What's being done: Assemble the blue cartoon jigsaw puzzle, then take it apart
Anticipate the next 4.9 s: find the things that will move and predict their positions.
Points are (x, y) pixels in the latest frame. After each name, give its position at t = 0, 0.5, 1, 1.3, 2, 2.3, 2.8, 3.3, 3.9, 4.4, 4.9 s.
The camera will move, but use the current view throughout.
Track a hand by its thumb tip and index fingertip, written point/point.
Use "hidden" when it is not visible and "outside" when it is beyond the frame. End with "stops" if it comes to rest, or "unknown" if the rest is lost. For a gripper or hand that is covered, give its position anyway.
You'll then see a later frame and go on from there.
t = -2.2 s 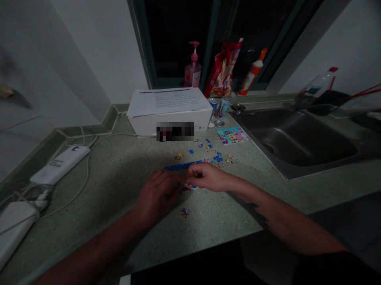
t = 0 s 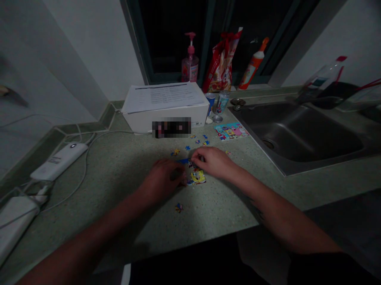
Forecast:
pink and white jigsaw piece: (190, 163) (190, 165) (186, 167) (183, 168) (183, 172) (183, 171) (180, 176) (180, 177) (182, 170) (181, 173) (182, 174)
left hand: (184, 175)/(184, 174) (184, 174)/(184, 173) (181, 174)/(184, 174) (179, 170)/(180, 168) (179, 170)/(178, 168) (181, 170)/(179, 168) (181, 171)/(180, 161) (181, 171)/(180, 156) (182, 169)/(180, 166) stops
right hand: (193, 159)/(193, 162) (193, 163)/(191, 165) (187, 171)/(188, 173) (184, 168)/(186, 171) (184, 173)/(183, 174) (183, 176)/(182, 170) (183, 177)/(176, 168) (181, 180)/(181, 175) (183, 174)/(185, 170) (182, 177)/(180, 172) (182, 177)/(180, 171)

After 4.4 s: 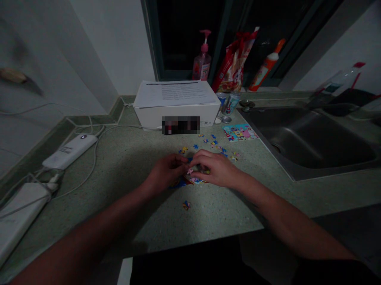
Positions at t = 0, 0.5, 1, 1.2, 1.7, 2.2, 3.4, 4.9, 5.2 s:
pink jigsaw piece: hidden hidden hidden (186, 165) (181, 159) (165, 156) (168, 166) stops
pink and white jigsaw piece: (190, 171) (190, 172) (190, 173) (189, 173) (190, 176) (197, 164) (195, 173) (219, 149) hidden
left hand: (191, 168)/(188, 165) (191, 171)/(188, 164) (189, 170)/(187, 164) (185, 165)/(185, 161) (181, 161)/(182, 158) (164, 157)/(165, 155) (167, 166)/(170, 164) stops
right hand: (191, 175)/(189, 170) (191, 175)/(189, 169) (191, 175)/(191, 172) (193, 174)/(192, 171) (191, 178)/(192, 175) (199, 166)/(199, 164) (199, 174)/(197, 174) (223, 150)/(219, 149) (232, 145)/(227, 146)

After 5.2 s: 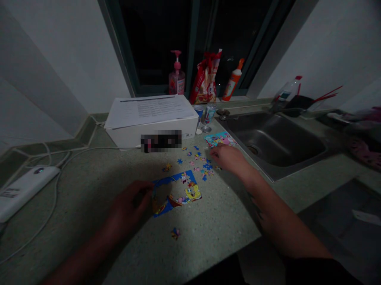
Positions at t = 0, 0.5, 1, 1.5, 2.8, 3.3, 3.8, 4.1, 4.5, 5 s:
pink jigsaw piece: (152, 188) (153, 188) (153, 190) (163, 197) (161, 195) (164, 195) (163, 196) (164, 195) (165, 195) hidden
pink patterned jigsaw piece: (203, 159) (203, 159) (203, 159) (181, 181) (172, 182) (166, 195) (166, 196) (168, 196) (168, 196) (179, 186)
left hand: (150, 192)/(153, 188) (151, 192)/(153, 189) (151, 193)/(154, 189) (158, 199)/(162, 197) (159, 196)/(159, 201) (163, 200)/(164, 204) (163, 201)/(163, 204) (165, 201)/(165, 205) (165, 202)/(167, 205) (163, 206)/(169, 204)
right hand: (215, 155)/(211, 156) (206, 160)/(203, 158) (207, 161)/(204, 161) (182, 180)/(180, 181) (175, 186)/(173, 184) (170, 198)/(163, 193) (171, 199)/(166, 194) (171, 197)/(169, 195) (173, 196)/(169, 195) (184, 187)/(180, 187)

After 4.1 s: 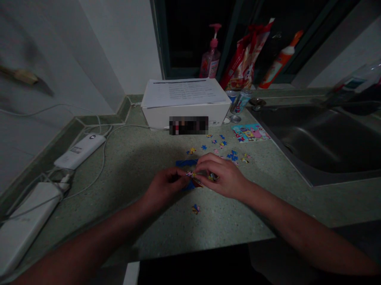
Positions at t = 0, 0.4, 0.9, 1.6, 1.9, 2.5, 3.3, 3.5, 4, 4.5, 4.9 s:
pink jigsaw piece: (189, 173) (190, 175) hidden hidden hidden (194, 179) (191, 180) (186, 175) (181, 168) (176, 162) (175, 166)
pink patterned jigsaw piece: (193, 175) (194, 175) (203, 170) (201, 179) (202, 180) (200, 178) (196, 180) (208, 158) (233, 134) (237, 134) (241, 142)
left hand: (190, 179)/(189, 183) (190, 180)/(190, 183) (187, 184)/(192, 183) (194, 200)/(197, 199) (194, 200)/(198, 199) (188, 184)/(192, 180) (188, 182)/(189, 181) (183, 176)/(186, 176) (180, 168)/(179, 167) (173, 162)/(171, 161) (172, 164)/(170, 165)
right hand: (197, 176)/(194, 174) (198, 176)/(194, 174) (207, 171)/(204, 170) (208, 177)/(205, 178) (208, 177)/(205, 179) (205, 177)/(203, 178) (199, 180)/(200, 181) (211, 159)/(209, 160) (234, 135)/(231, 137) (238, 136)/(233, 137) (244, 144)/(240, 145)

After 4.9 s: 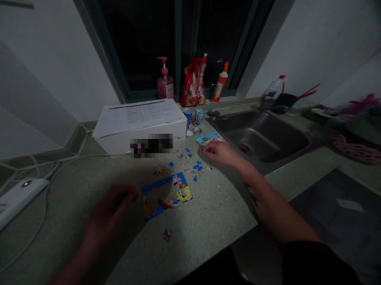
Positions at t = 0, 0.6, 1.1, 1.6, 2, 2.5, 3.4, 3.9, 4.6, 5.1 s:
pink jigsaw piece: (137, 195) (138, 195) (132, 196) (126, 198) (122, 199) stops
yellow jigsaw piece: (209, 166) (207, 168) (190, 172) (173, 185) (180, 187) (181, 188) (183, 188) (183, 189) stops
left hand: (134, 194)/(133, 194) (136, 193)/(137, 194) (125, 195)/(129, 192) (139, 200)/(144, 198) (159, 222)/(170, 213) (165, 225)/(172, 221) (167, 225)/(169, 223) stops
right hand: (206, 154)/(203, 156) (211, 169)/(209, 170) (193, 173)/(190, 173) (175, 183)/(176, 181) (184, 186)/(185, 186) (186, 190)/(186, 191) (188, 190)/(188, 190) (186, 191)/(183, 191) stops

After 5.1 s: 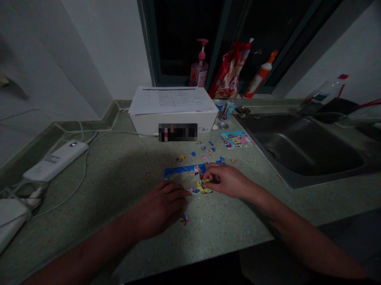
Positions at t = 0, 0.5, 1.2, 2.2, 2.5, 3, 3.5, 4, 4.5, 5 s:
yellow jigsaw piece: (205, 181) (204, 182) (204, 182) (204, 181) (202, 180) (206, 173) (234, 160) (234, 162) (223, 160) (219, 161)
left hand: (185, 210)/(188, 208) (185, 210)/(188, 208) (186, 209)/(187, 208) (186, 210)/(188, 208) (186, 210)/(188, 207) (185, 210)/(188, 208) (149, 172)/(151, 168) (147, 172)/(148, 172) (147, 174)/(148, 177) (164, 189)/(166, 188)
right hand: (205, 184)/(204, 183) (207, 184)/(203, 182) (207, 185)/(203, 182) (205, 184)/(203, 181) (205, 183)/(205, 185) (208, 171)/(207, 174) (239, 161)/(237, 162) (237, 163)/(235, 163) (227, 160)/(223, 160) (224, 160)/(218, 160)

